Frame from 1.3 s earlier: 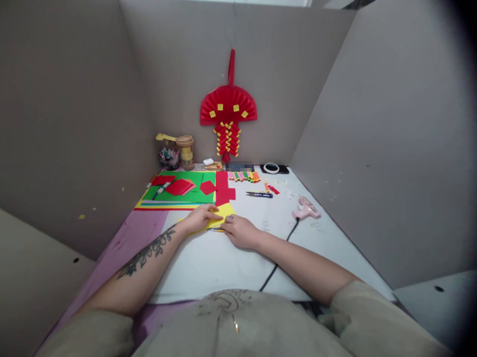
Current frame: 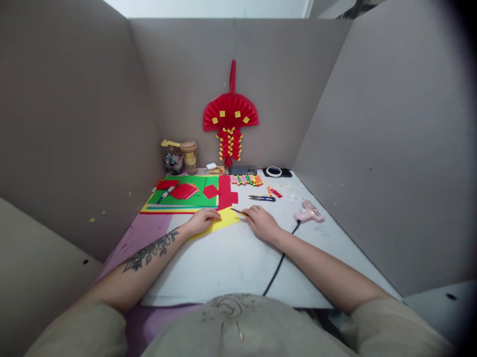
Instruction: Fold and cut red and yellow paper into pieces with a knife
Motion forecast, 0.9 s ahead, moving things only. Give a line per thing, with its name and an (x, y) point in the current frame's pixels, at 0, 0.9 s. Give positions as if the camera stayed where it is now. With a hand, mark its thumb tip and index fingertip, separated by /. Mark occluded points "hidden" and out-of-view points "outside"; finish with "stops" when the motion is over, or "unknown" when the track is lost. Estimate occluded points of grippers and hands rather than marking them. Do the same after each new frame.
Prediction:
yellow utility knife: (245, 215) (254, 210)
left hand: (212, 219)/(221, 221) (213, 224)/(207, 215)
right hand: (246, 219)/(241, 214) (258, 212)/(252, 205)

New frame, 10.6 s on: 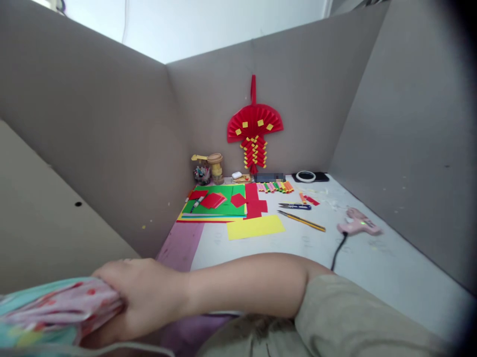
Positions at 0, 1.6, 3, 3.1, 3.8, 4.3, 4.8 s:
yellow paper: (256, 227) (256, 227) (256, 225) (255, 224) (257, 216) (264, 221) (264, 220)
yellow utility knife: (302, 220) (302, 220) (296, 217) (297, 217) (327, 210) (329, 214) (329, 214)
right hand: outside/(91, 315) (182, 271)/(159, 281) (302, 218)/(299, 215) (301, 219)/(297, 217) (329, 207)/(331, 206) (286, 218)/(285, 216) (289, 216)/(297, 222)

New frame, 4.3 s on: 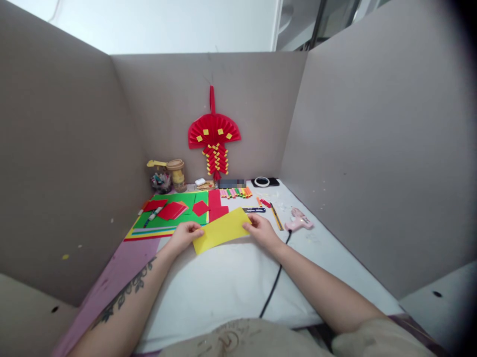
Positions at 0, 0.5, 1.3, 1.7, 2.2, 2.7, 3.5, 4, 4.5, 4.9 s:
yellow paper: (222, 230) (222, 229) (225, 220) (225, 219) (225, 221) (220, 228) (220, 228) (220, 228) (221, 231) (221, 232)
left hand: (204, 232)/(201, 233) (202, 228)/(200, 225) (200, 224)/(195, 226) (200, 224)/(195, 227) (198, 225)/(196, 229) (194, 230)/(194, 229) (192, 232)/(190, 234) (193, 232)/(191, 235) (194, 233)/(190, 239) (193, 231)/(193, 231)
right hand: (243, 224)/(242, 222) (246, 222)/(253, 227) (249, 218)/(254, 222) (250, 218)/(255, 222) (248, 222)/(248, 222) (246, 224)/(244, 222) (246, 224)/(245, 223) stops

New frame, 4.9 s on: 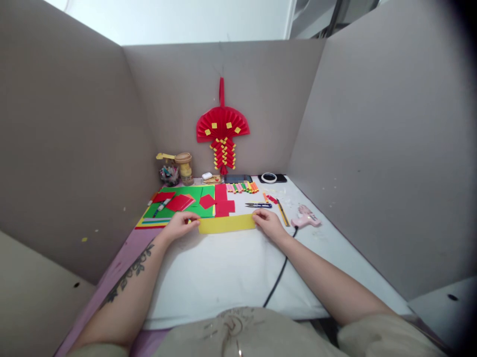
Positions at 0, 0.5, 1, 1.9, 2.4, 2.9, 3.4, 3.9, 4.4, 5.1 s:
left hand: (199, 222)/(200, 222) (200, 226)/(195, 231) (199, 219)/(190, 223) (198, 220)/(192, 226) (203, 225)/(200, 228) (202, 218)/(201, 217) (200, 219)/(197, 220) (201, 232)/(196, 233) (201, 226)/(203, 224) (200, 229)/(193, 234)

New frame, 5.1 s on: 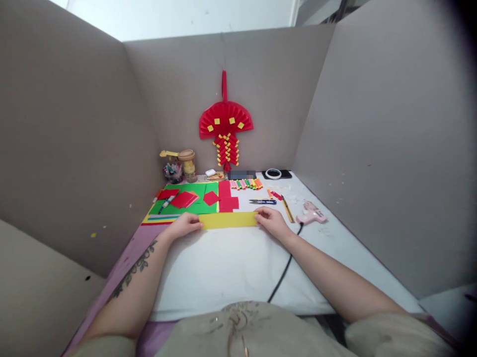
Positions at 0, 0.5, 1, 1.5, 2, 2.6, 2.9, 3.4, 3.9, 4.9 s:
yellow paper: (229, 220) (228, 221) (228, 220) (228, 219) (228, 219) (229, 218) (229, 217) (227, 214) (228, 228) (234, 208)
left hand: (204, 226)/(197, 231) (204, 224)/(205, 225) (205, 223)/(200, 229) (204, 222)/(197, 228) (203, 222)/(198, 229) (201, 222)/(199, 226) (202, 220)/(199, 223) (202, 213)/(198, 213) (208, 211)/(206, 212) (231, 218)/(232, 208)
right hand: (255, 216)/(254, 214) (254, 214)/(253, 213) (257, 209)/(255, 211) (254, 217)/(254, 217) (254, 218)/(257, 221) (255, 219)/(258, 222) (256, 216)/(261, 219) (259, 211)/(257, 219) (251, 231)/(247, 235) (243, 219)/(248, 222)

